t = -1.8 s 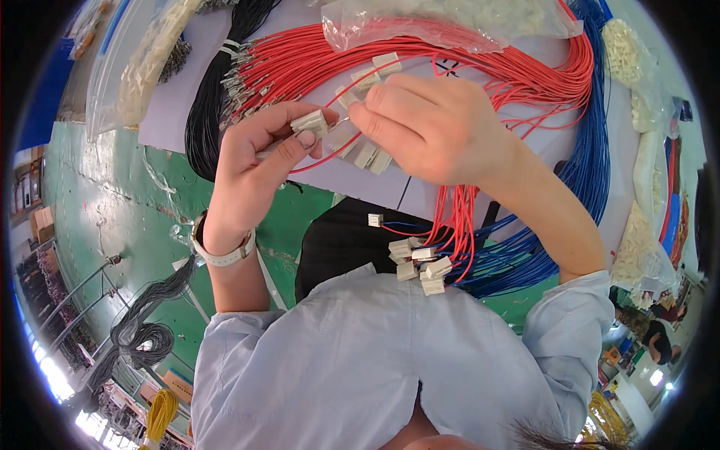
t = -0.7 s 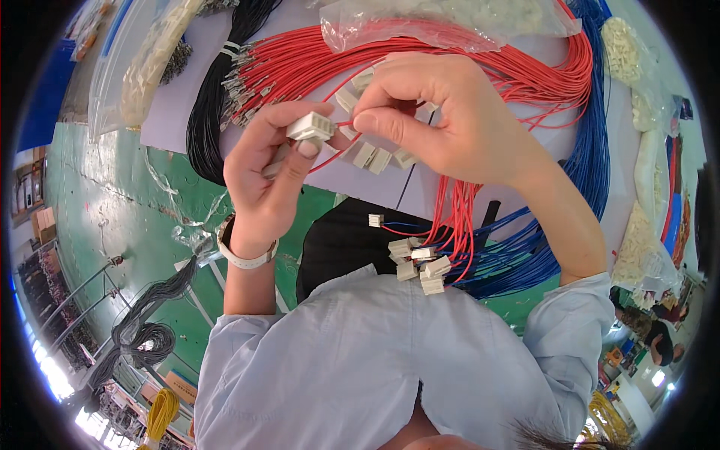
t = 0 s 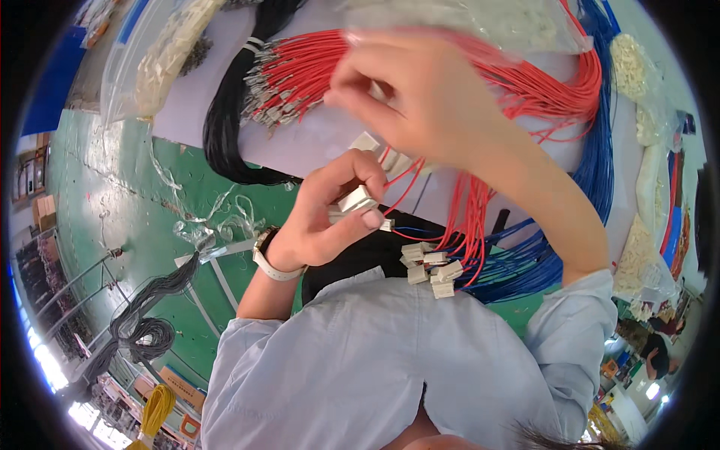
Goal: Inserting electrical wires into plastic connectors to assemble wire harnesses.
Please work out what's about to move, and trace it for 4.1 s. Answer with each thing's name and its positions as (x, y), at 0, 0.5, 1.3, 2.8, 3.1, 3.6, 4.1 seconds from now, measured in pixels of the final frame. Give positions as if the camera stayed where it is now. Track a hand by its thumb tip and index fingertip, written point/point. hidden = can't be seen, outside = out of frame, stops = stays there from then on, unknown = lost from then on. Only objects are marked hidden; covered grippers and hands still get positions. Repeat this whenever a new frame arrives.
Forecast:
white plastic connector: (358, 201) (365, 192) hidden (322, 132) (318, 130) (321, 134) (309, 136)
white plastic connector: hidden hidden hidden (368, 117) (364, 116) (366, 119) (352, 118)
red wire: (396, 202) (401, 186) (388, 154) (394, 129) (388, 128) hidden hidden
red wire: hidden hidden (343, 72) (435, 111) (433, 124) (411, 120) (399, 132)
left hand: (375, 219)/(375, 198) (394, 205)/(380, 192) (366, 119)/(365, 97) (373, 130)/(368, 107) (368, 124)/(363, 101) (368, 125)/(364, 100) (351, 126)/(351, 99)
right hand: (345, 100)/(349, 80) (448, 269)/(441, 262) (349, 69)/(340, 57) (474, 112)/(470, 107) (470, 120)/(473, 117) (442, 119)/(440, 117) (425, 140)/(422, 133)

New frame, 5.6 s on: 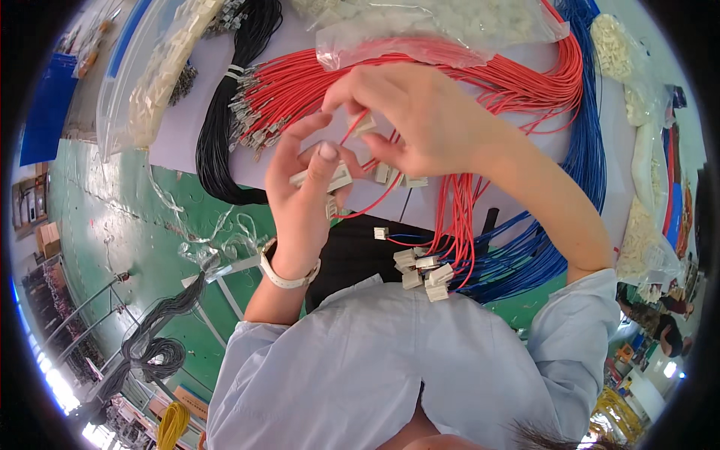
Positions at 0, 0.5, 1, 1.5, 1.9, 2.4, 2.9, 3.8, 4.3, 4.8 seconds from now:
white plastic connector: (302, 179) (293, 182) (304, 199) (305, 206) (306, 212) (307, 221) (310, 219) (449, 267) (456, 271) (462, 274)
white plastic connector: (336, 177) (331, 177) (340, 196) (333, 205) (328, 195) hidden hidden hidden hidden hidden
white plastic connector: hidden (380, 141) (341, 171) (332, 180) (324, 167) (347, 190) (352, 180) (477, 254) (488, 259) (489, 266)
red wire with white connector: (366, 209) (363, 209) (371, 219) (371, 229) (368, 220) (378, 211) (386, 237) hidden hidden hidden
red wire: (353, 127) (354, 137) (351, 134) (343, 147) (341, 134) hidden hidden hidden hidden hidden
red wire: hidden hidden hidden (303, 101) (359, 174) (379, 178) (398, 180) (493, 265) (507, 259) (509, 260)
blue wire: hidden hidden hidden hidden hidden hidden hidden (486, 252) (523, 276) (521, 276)
left hand: (327, 141)/(335, 128) (323, 143)/(335, 146) (334, 169)/(351, 175) (307, 186)/(340, 178) (288, 172)/(328, 160) (369, 197)/(343, 172) (348, 185)/(350, 168) (483, 270)/(473, 238) (491, 272)/(482, 247) (497, 280)/(484, 252)
right hand: (371, 137)/(344, 110) (388, 155)/(350, 93) (337, 125)/(331, 116) (317, 112)/(321, 103) (385, 164)/(367, 159) (417, 168)/(399, 163) (420, 186)/(417, 173) (479, 293)/(480, 280) (524, 281)/(538, 279) (526, 276)/(535, 277)

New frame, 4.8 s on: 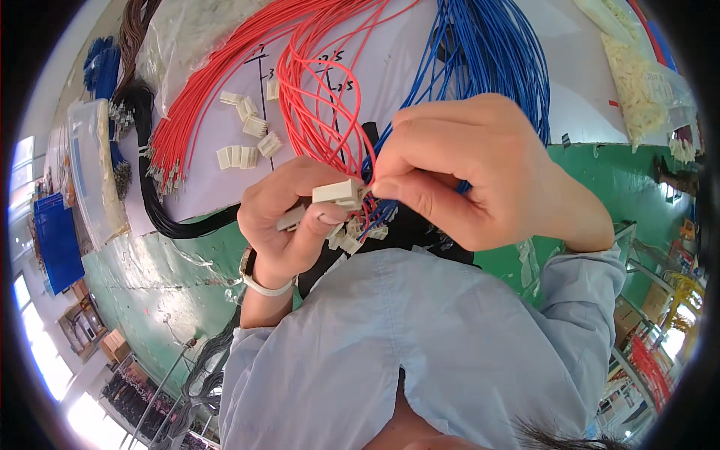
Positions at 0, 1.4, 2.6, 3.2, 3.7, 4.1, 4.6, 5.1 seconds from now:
white plastic connector: (290, 218) (322, 197) (275, 195) (273, 204) (183, 201) (240, 216) (303, 209) (314, 177)
white plastic connector: hidden (364, 176) (321, 176) (326, 182) hidden hidden hidden hidden
red wire with white connector: hidden hidden (314, 223) (316, 227) (214, 219) (262, 232) (292, 224) (331, 214)
red wire: hidden hidden hidden hidden (218, 188) (275, 217) (347, 205) (354, 167)
red wire: hidden (395, 158) (364, 166) (365, 170) hidden hidden hidden hidden
blue wire: hidden (445, 167) (375, 201) (363, 186) hidden hidden hidden hidden
blue wire: hidden hidden hidden hidden hidden hidden (351, 212) (351, 180)
left hand: (341, 207)/(338, 181) (361, 196)/(347, 142) (289, 182)/(306, 160) (298, 190)/(315, 168) (129, 209)/(173, 166) (164, 210)/(240, 199) (227, 189)/(276, 173) (277, 196)/(323, 163)
right hand: (390, 184)/(397, 180) (458, 215)/(457, 203) (397, 200)/(414, 203) (380, 192)/(399, 185) (455, 219)/(462, 201) (425, 241)/(416, 230) (375, 218)/(388, 210) (381, 192)/(380, 173)

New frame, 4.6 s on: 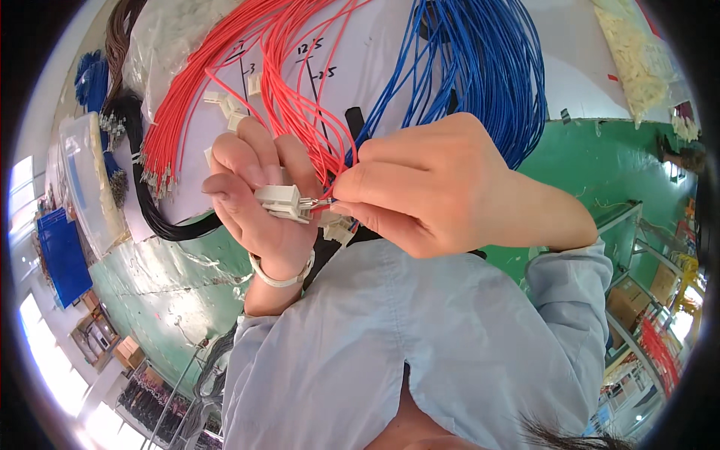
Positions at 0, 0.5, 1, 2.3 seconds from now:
white plastic connector: (280, 201) (287, 167) (271, 181) (288, 157)
red wire with white connector: (272, 218) (308, 205) (305, 216) hidden
red wire: (326, 193) (328, 154) (315, 167) (334, 142)
blue wire: (332, 201) (329, 167) (336, 188) (332, 146)
left hand: (200, 188)/(253, 168) (246, 191)/(301, 153) (256, 199)/(301, 163) (306, 184)/(308, 143)
right hand: (358, 206)/(370, 196) (363, 178)/(356, 157) (348, 197)/(370, 205) (348, 154)/(366, 151)

